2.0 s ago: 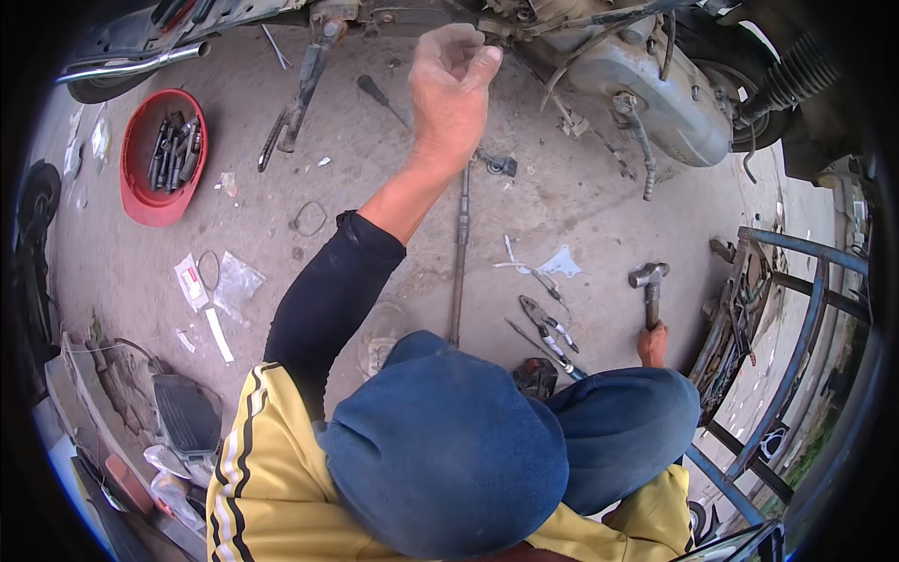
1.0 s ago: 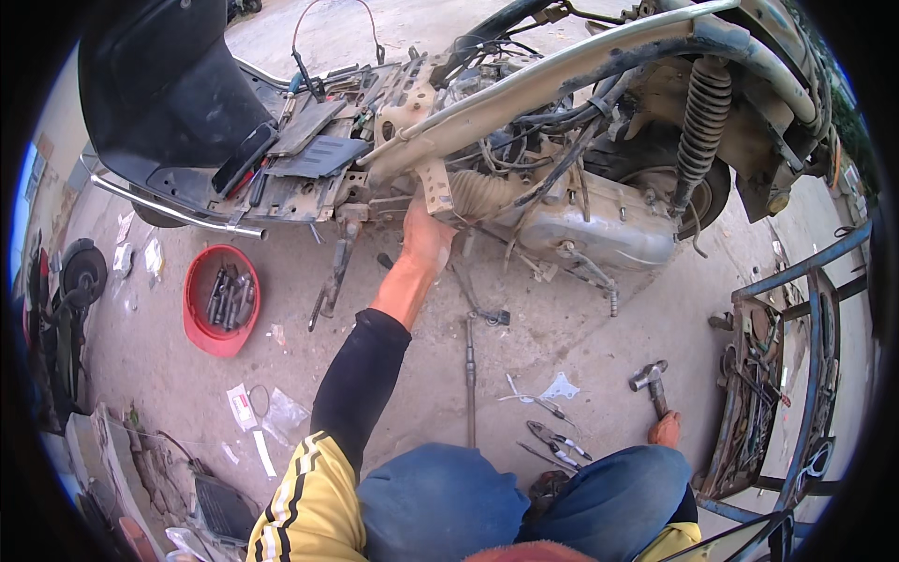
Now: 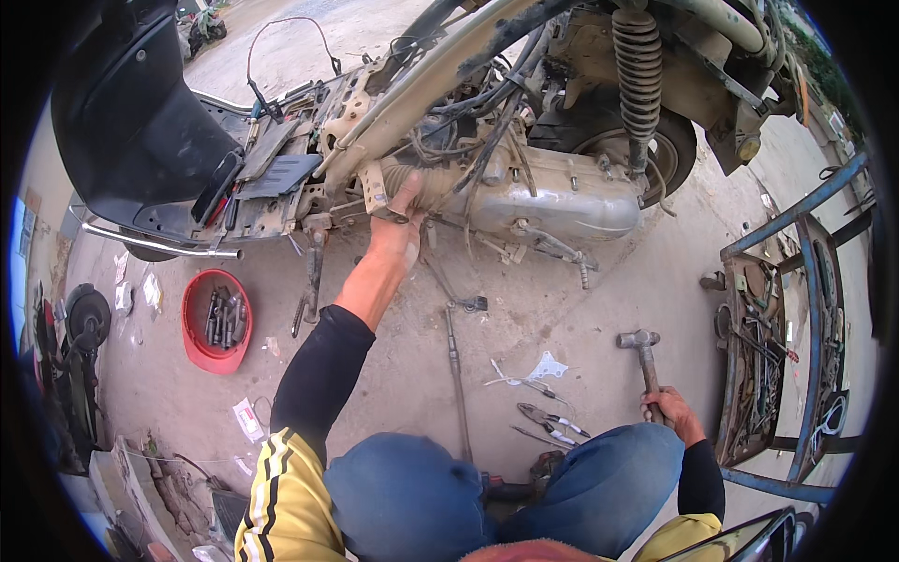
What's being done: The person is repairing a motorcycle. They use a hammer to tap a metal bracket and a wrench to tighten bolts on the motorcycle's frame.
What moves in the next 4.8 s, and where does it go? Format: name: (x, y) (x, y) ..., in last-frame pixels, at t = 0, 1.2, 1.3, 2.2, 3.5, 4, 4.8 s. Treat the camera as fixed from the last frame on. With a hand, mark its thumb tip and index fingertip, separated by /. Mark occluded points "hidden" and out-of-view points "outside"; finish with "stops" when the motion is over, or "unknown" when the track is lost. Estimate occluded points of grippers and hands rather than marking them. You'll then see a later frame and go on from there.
ball-peen hammer with wooden handle: (646, 365) (654, 314) (630, 309) (646, 327) (647, 378) (645, 376) (633, 379)
left hand: (415, 175)/(410, 172) (411, 184)/(404, 177) (411, 180)/(404, 173) (422, 184)/(408, 175) (501, 258)/(496, 224) (486, 232)/(460, 182) (470, 163)/(457, 147)
right hand: (645, 394)/(647, 397) (627, 346)/(635, 345) (618, 346)/(627, 344) (627, 366)/(632, 367) (638, 428)/(655, 424) (631, 429)/(647, 425) (621, 420)/(636, 416)

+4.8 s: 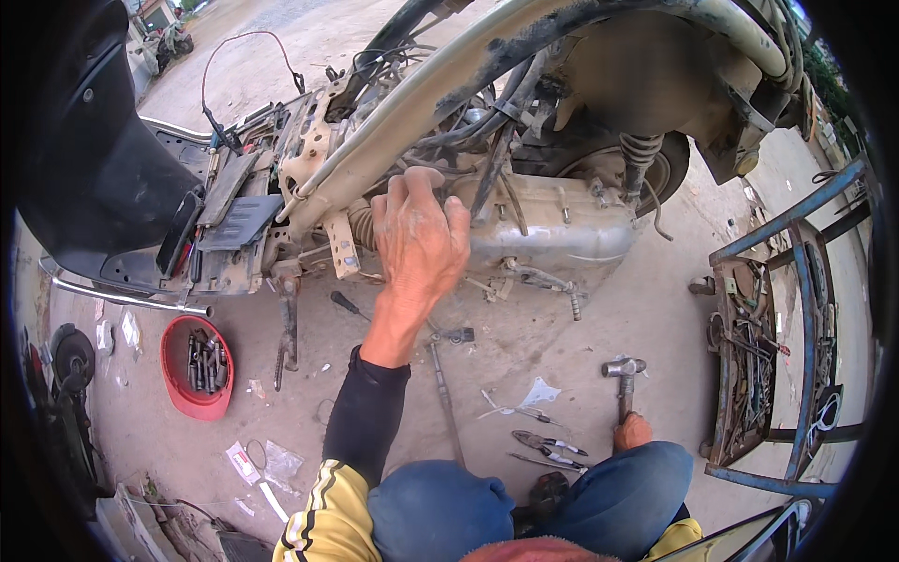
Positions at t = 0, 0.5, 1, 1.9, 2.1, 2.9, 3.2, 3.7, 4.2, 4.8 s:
left hand: (450, 199)/(434, 180) (439, 204)/(421, 180) (437, 212)/(427, 210) (428, 234)/(409, 202) (437, 234)/(414, 199) (424, 232)/(416, 204) (419, 233)/(417, 202) (433, 236)/(419, 201) (427, 278)/(450, 246) (417, 281)/(420, 248)

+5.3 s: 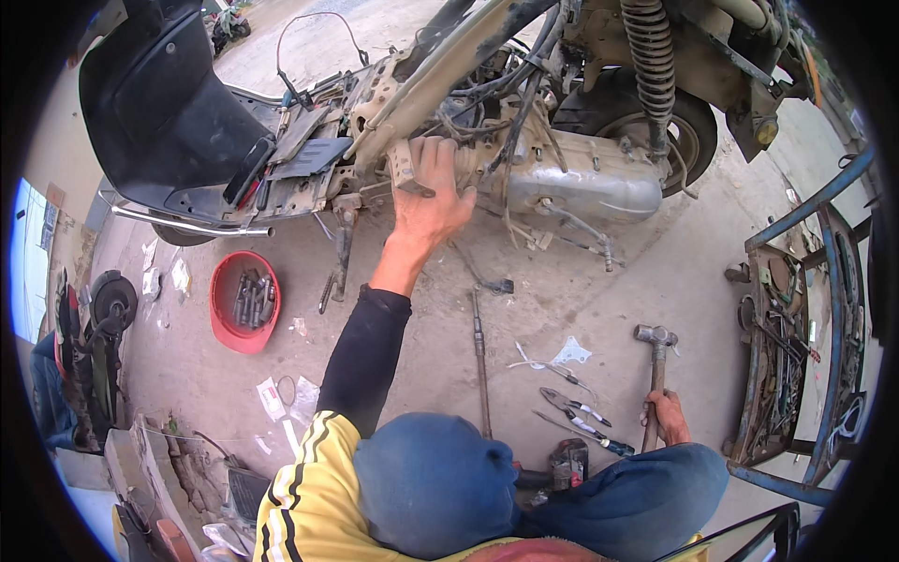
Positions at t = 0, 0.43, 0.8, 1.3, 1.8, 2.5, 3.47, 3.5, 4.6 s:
ball-peen hammer with wooden handle: (657, 368) (657, 306) (613, 248) (643, 219) (634, 227) (631, 162) (607, 131) (610, 132) (603, 124)
left hand: (469, 188)/(455, 148) (462, 183)/(454, 154) (458, 176)/(456, 149) (464, 170)/(458, 153) (461, 166)/(454, 153) (461, 146)/(458, 154) stops
right hand: (650, 395)/(649, 395) (652, 363)/(658, 351) (617, 302)/(627, 290) (645, 257)/(646, 238) (641, 258)/(640, 250) (639, 192)/(647, 165) (629, 151)/(628, 121) stops

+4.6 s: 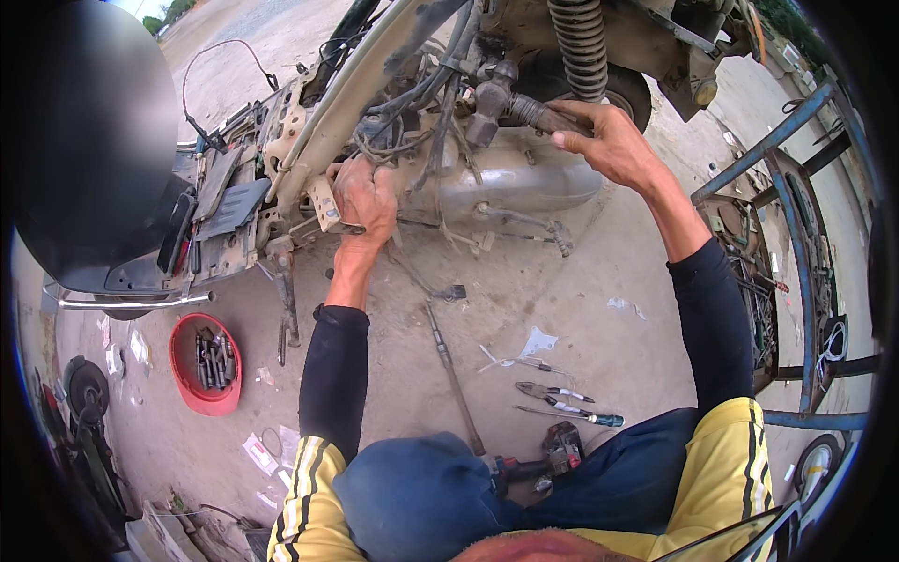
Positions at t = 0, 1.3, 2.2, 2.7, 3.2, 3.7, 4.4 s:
ball-peen hammer with wooden handle: (531, 114) (678, 246) (680, 216) (684, 218) (690, 232) (700, 266) (631, 268)
left hand: (383, 166)/(385, 162) (389, 184)/(371, 169) (360, 179)/(329, 170) (352, 173)/(336, 171) (344, 165)/(332, 162) (363, 167)/(351, 165) (374, 169)/(357, 179)
right hand: (561, 135)/(556, 106) (661, 249)/(655, 254) (636, 228)/(631, 230) (631, 235)/(627, 232) (627, 248)/(625, 231) (638, 288)/(646, 269) (587, 287)/(595, 277)

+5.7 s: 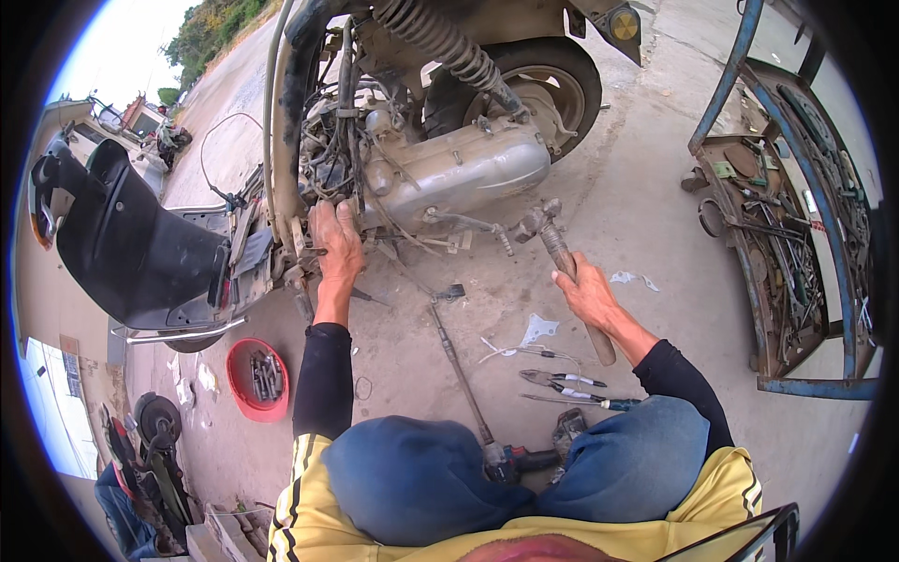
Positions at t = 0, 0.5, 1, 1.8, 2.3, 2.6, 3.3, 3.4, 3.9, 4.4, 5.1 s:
ball-peen hammer with wooden handle: (559, 253) (571, 269) (590, 243) (591, 288) (596, 331) stops
right hand: (557, 273)/(570, 271) (561, 284)/(574, 278) (568, 264)/(578, 263) (578, 303)/(581, 307) (515, 240)/(513, 256) (504, 227)/(504, 242) (521, 225)/(522, 242) (518, 219)/(522, 236) (517, 225)/(519, 243) stops

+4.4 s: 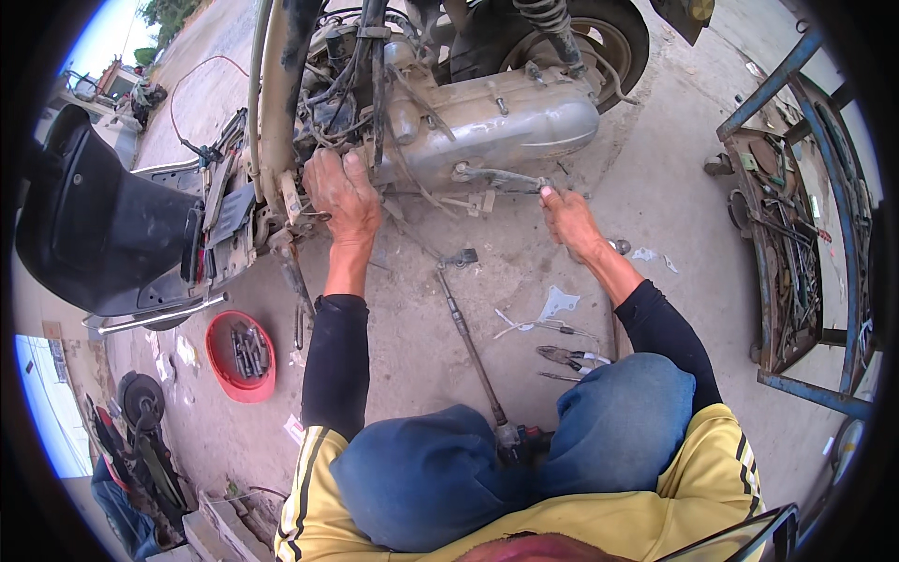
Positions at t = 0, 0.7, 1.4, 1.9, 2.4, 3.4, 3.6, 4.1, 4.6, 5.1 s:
left hand: (352, 154)/(343, 164) (352, 152)/(344, 161) (353, 154)/(343, 153) (355, 153)/(345, 161) (351, 153)/(341, 161) (342, 160)/(335, 165) (343, 160)/(333, 165) (335, 163)/(325, 165) (335, 161)/(328, 158) (342, 159)/(336, 165)

